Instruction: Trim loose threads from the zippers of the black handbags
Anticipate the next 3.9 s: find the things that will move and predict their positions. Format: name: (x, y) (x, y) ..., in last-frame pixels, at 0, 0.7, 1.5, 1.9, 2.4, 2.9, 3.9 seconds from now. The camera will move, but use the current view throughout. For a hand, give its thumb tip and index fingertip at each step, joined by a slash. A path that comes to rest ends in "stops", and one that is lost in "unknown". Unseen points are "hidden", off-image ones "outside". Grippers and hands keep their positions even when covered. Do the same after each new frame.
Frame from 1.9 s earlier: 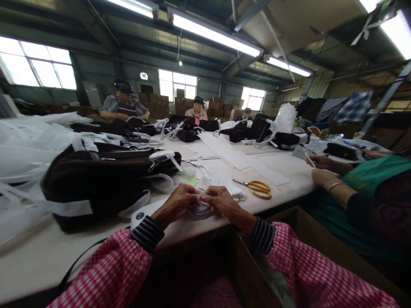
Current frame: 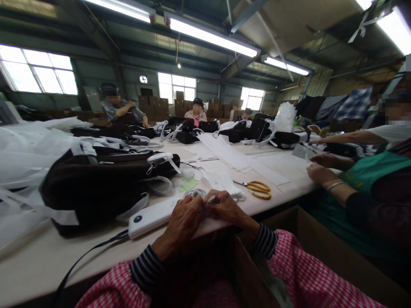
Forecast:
black handbag with grey handles: (106, 186) (106, 186) (106, 186) (106, 186) (106, 186) (100, 177) (101, 170)
left hand: (199, 213)/(202, 210) (201, 202)/(201, 200) (209, 212)/(209, 214) (206, 218)/(208, 219) (167, 208)/(173, 208) (112, 191)/(128, 182) (104, 202)/(109, 182)
right hand: (202, 205)/(205, 205) (200, 191)/(205, 198) (206, 190)/(214, 196) (199, 201)/(210, 206) (205, 207)/(207, 213) (206, 207)/(208, 211) (186, 157)/(185, 159)

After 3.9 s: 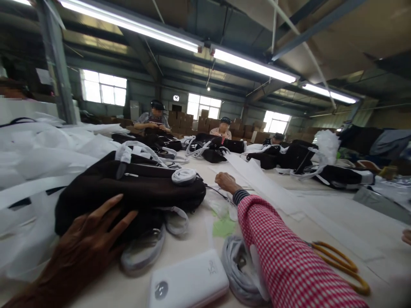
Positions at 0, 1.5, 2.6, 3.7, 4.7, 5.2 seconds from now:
coiled light grey strap: (243, 269) (246, 270) (227, 276) (230, 307) outside outside
black handbag with grey handles: (132, 195) (127, 206) stops
white wrapping strip: hidden (246, 228) (235, 250) (230, 267) outside (234, 294)
left hand: (123, 234)/(136, 211) (238, 301)/(237, 269) (216, 266)/(219, 269) (224, 283)/(223, 291) (229, 291)/(227, 307) (230, 306)/outside
right hand: (218, 182)/(216, 184) (254, 253)/(261, 253) (264, 276)/(247, 269) (245, 283)/(243, 280) (249, 296)/(248, 292) (244, 288)/(241, 289)

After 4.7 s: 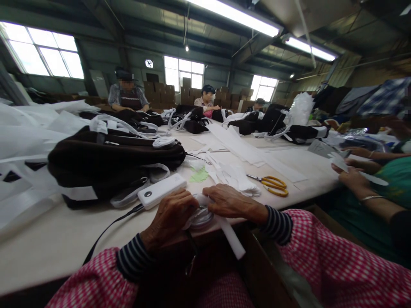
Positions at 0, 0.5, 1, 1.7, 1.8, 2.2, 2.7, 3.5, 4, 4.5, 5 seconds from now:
coiled light grey strap: (201, 215) (201, 215) (202, 215) (193, 214) (194, 215) (198, 214) (199, 214) (197, 214) (197, 214) (198, 213) (194, 210)
white wrapping strip: (218, 219) (199, 203) (195, 215) (190, 215) (191, 215) (188, 216) (190, 215) (189, 212) (194, 210) (190, 216) (197, 215)
left hand: (196, 203)/(195, 210) (194, 206)/(197, 217) (198, 211)/(200, 209) (193, 225)/(185, 197) (194, 226)/(185, 197) (188, 202)/(187, 205) (188, 203)/(186, 205) (189, 200)/(194, 196) (193, 204)/(193, 199) (184, 205)/(193, 197) (197, 227)/(201, 220)
right hand: (210, 204)/(210, 204) (206, 201)/(206, 203) (199, 203)/(198, 205) (203, 202)/(192, 209) (201, 202)/(191, 208) (196, 202)/(191, 204) (201, 206)/(193, 203) (194, 209)/(197, 202) (213, 202)/(199, 209) (205, 210)/(198, 209) (201, 209)/(199, 206)

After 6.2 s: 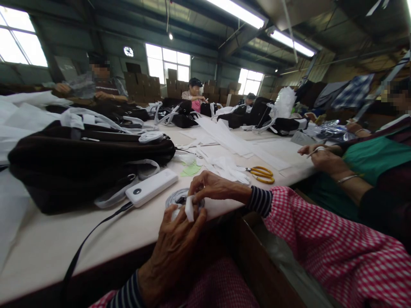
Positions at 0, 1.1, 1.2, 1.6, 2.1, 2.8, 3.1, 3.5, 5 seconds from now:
white wrapping strip: (189, 208) (169, 205) (166, 206) (175, 188) (182, 196) (194, 216) (190, 214) (189, 215) (182, 209)
left hand: (191, 228)/(204, 211) (188, 236)/(201, 215) (189, 233)/(201, 213) (190, 229)/(203, 210) (189, 231)/(202, 213) (179, 209)/(185, 214) (179, 194)/(182, 197) (168, 201)/(183, 199) (180, 194)/(182, 200)
right hand: (195, 203)/(190, 201) (182, 206)/(180, 206) (184, 204)/(183, 204) (189, 197)/(190, 196) (211, 186)/(213, 186) (194, 203)/(189, 206) (194, 203)/(188, 206) (190, 203)/(193, 208) (196, 199)/(193, 203)

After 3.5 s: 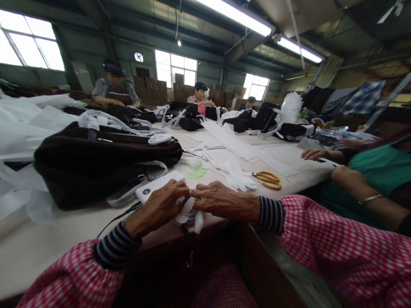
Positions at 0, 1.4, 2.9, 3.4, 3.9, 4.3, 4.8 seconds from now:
coiled light grey strap: (191, 211) (193, 211) (190, 199) (193, 198) (194, 210) (194, 210) (192, 207)
white wrapping strip: (196, 217) (189, 212) (188, 202) (190, 197) (193, 204) (194, 204) (195, 208)
left hand: (176, 202)/(191, 202) (188, 196)/(189, 203) unknown
right hand: (198, 206)/(200, 211) (203, 202)/(201, 206) (191, 210)/(193, 206) (191, 207)/(195, 204) (194, 211)/(194, 197) (194, 209)/(197, 200) (199, 213)/(193, 206)

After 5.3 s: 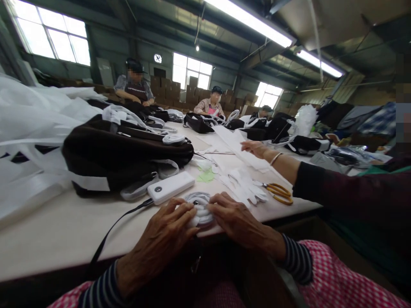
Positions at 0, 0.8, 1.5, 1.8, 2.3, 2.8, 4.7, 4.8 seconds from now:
coiled light grey strap: (200, 210) (198, 213) (191, 212) (194, 208) (232, 182) (235, 183) hidden hidden
black handbag with grey handles: (125, 155) (125, 155) (125, 155) (125, 155) (131, 149) (131, 155) (126, 146) (123, 142)
white wrapping strip: (202, 215) (196, 216) (195, 212) (197, 210) (231, 180) (233, 182) hidden hidden
left hand: (196, 225)/(200, 213) (192, 223)/(200, 211) (136, 216)/(141, 212) (157, 197)/(161, 187) (150, 152)/(152, 145) (136, 159)/(144, 160) (114, 146)/(118, 140) (105, 141)/(107, 135)
right hand: (213, 214)/(206, 214) (206, 224)/(199, 211) (195, 234)/(184, 197) (199, 226)/(187, 192) (230, 187)/(226, 172) (204, 152)/(201, 146) (175, 121)/(172, 117) (172, 112)/(167, 106)

